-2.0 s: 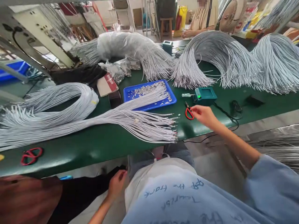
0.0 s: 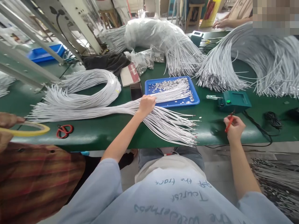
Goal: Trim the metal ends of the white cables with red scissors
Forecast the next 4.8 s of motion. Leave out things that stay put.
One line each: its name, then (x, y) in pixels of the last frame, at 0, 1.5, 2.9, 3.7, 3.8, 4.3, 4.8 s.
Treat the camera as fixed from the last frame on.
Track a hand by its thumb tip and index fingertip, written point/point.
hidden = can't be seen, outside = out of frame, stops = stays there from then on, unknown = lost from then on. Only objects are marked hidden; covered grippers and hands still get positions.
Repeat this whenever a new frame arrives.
red-handled scissors: (230, 123) (184, 78) (186, 73) (187, 71) (187, 71) (182, 79) (176, 82)
white cable: (154, 98) (168, 77) (170, 79) (172, 78) (172, 79) (164, 74) (164, 74)
left hand: (155, 100)/(156, 99) (173, 81)/(174, 86) (172, 80)/(172, 82) (177, 81)/(176, 82) (176, 81)/(176, 84) (166, 73)/(168, 76) (167, 74)/(172, 77)
right hand: (223, 117)/(229, 117) (169, 78)/(178, 70) (174, 75)/(180, 67) (173, 76)/(181, 66) (173, 76)/(180, 66) (172, 78)/(175, 70) (169, 85)/(169, 76)

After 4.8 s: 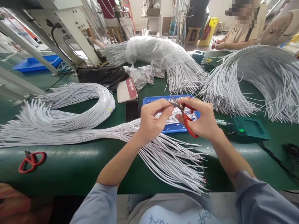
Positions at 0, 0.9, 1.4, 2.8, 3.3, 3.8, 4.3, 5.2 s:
red-handled scissors: (185, 114) (189, 114) (205, 107) (205, 107) (201, 112) (202, 100) (199, 119) (238, 105)
white cable: (170, 106) (167, 104) (183, 111) (181, 110) (182, 111) (182, 115) (196, 139) hidden
left hand: (174, 108)/(180, 111) (172, 104)/(174, 108) (185, 114)/(184, 118) (188, 113)/(182, 115) (187, 113)/(181, 116) (191, 120)/(183, 122) (199, 147)/(196, 148) (166, 122)/(163, 121)
right hand: (175, 117)/(175, 106) (179, 113)/(179, 106) (186, 110)/(191, 100) (187, 107)/(192, 100) (184, 111)/(192, 102) (188, 103)/(193, 96) (198, 119)/(196, 115) (217, 94)/(225, 89)

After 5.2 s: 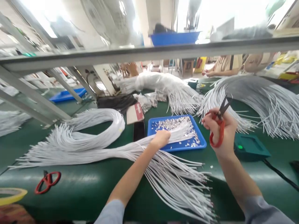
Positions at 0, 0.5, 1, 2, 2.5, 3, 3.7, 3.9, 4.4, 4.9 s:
red-handled scissors: (219, 123) (222, 116) (203, 131) (194, 131) (196, 129) (199, 129) (196, 133) (194, 129) (187, 132) (187, 134)
white cable: (169, 134) (180, 135) (176, 132) (181, 129) (178, 134) (181, 131) (181, 130) (177, 127) stops
left hand: (170, 139)/(167, 139) (183, 134)/(182, 140) (177, 133)/(179, 135) (184, 132)/(181, 132) (183, 131)/(183, 135) (185, 133)/(185, 133) (185, 132)/(181, 134) (181, 129)/(180, 129) (177, 128)/(178, 128) (178, 129)/(181, 129)
right hand: (204, 116)/(208, 113) (208, 110)/(213, 106) (187, 127)/(191, 120) (183, 131)/(187, 123) (182, 130)/(187, 122) (183, 131)/(188, 122) (183, 131)/(189, 125) (184, 129)/(187, 121) (182, 133)/(179, 125) (181, 135)/(177, 127)

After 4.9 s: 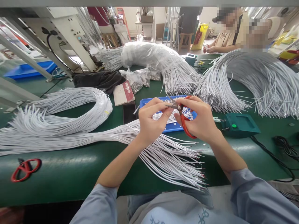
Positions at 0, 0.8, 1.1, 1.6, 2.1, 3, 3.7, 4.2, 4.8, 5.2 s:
red-handled scissors: (183, 114) (202, 104) (202, 105) (200, 110) (200, 108) (201, 111) (197, 114) (199, 113) (200, 107) (191, 113)
white cable: (171, 107) (165, 104) (179, 111) (181, 114) (179, 112) (183, 113) (181, 114) (181, 116) (176, 110) (171, 108)
left hand: (174, 108)/(178, 108) (168, 104)/(170, 108) (179, 112)/(180, 117) (183, 115)/(183, 119) (181, 112)/(181, 120) (184, 117)/(184, 119) (183, 116)/(180, 118) (182, 117)/(179, 121) (178, 112)/(177, 118) (175, 107)/(174, 115)
right hand: (177, 115)/(172, 106) (184, 104)/(186, 97) (181, 112)/(187, 100) (180, 115)/(188, 104) (181, 114)/(187, 101) (184, 115)/(189, 107) (184, 115)/(187, 107) (183, 116)/(186, 108) (181, 112)/(185, 103) (181, 113)/(179, 105)

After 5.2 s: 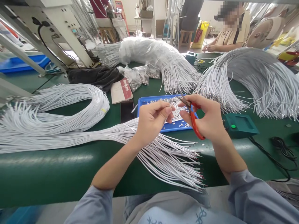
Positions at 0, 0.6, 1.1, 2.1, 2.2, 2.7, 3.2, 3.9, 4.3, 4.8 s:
red-handled scissors: (192, 114) (185, 117) (189, 113) (191, 104) (186, 106) (200, 108) (201, 109) (199, 109) (197, 107) (195, 108)
white cable: (171, 108) (173, 110) (163, 103) (180, 104) (177, 108) (176, 110) (180, 114) (178, 115) (178, 110) (183, 123)
left hand: (176, 107)/(174, 115) (176, 111)/(178, 113) (169, 104)/(171, 108) (172, 112)/(176, 109) (175, 111)/(177, 110) (180, 113)/(178, 116) (183, 113)/(179, 125) (184, 114)/(177, 126) (184, 113)/(178, 117) (184, 123)/(182, 128)
right hand: (181, 113)/(179, 104) (179, 118)/(174, 108) (183, 114)/(179, 107) (179, 107)/(180, 97) (179, 108)/(178, 98) (183, 110)/(187, 101) (183, 113)/(188, 104) (182, 115)/(186, 103) (177, 112)/(185, 101) (189, 106)/(189, 100)

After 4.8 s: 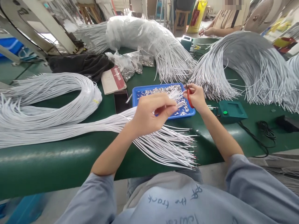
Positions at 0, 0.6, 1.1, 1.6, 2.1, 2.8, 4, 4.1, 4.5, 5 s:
red-handled scissors: (189, 95) (197, 106) (197, 105) (199, 105) (198, 101) (191, 86) (175, 95) (175, 95) (175, 95) (181, 97)
white cable: (177, 107) (193, 143) hidden hidden hidden hidden hidden hidden hidden hidden
white cable: hidden hidden (153, 108) (162, 106) (181, 106) (169, 89) (164, 89) (164, 89) (164, 90) (159, 85)
left hand: (178, 107)/(175, 112) (193, 152)/(188, 150) (152, 114)/(153, 114) (164, 108)/(162, 109) (181, 110)/(182, 113) (169, 94)/(171, 96) (164, 91)/(169, 88) (164, 92)/(170, 88) (165, 92)/(172, 89) (161, 86)/(165, 87)
right hand: (183, 93)/(183, 88) (192, 101)/(192, 97) (195, 101)/(195, 96) (198, 99)/(198, 95) (189, 95)/(192, 91) (173, 88)/(179, 79) (168, 96)/(165, 85) (168, 96)/(166, 84) (168, 97)/(164, 85) (174, 95)/(171, 88)

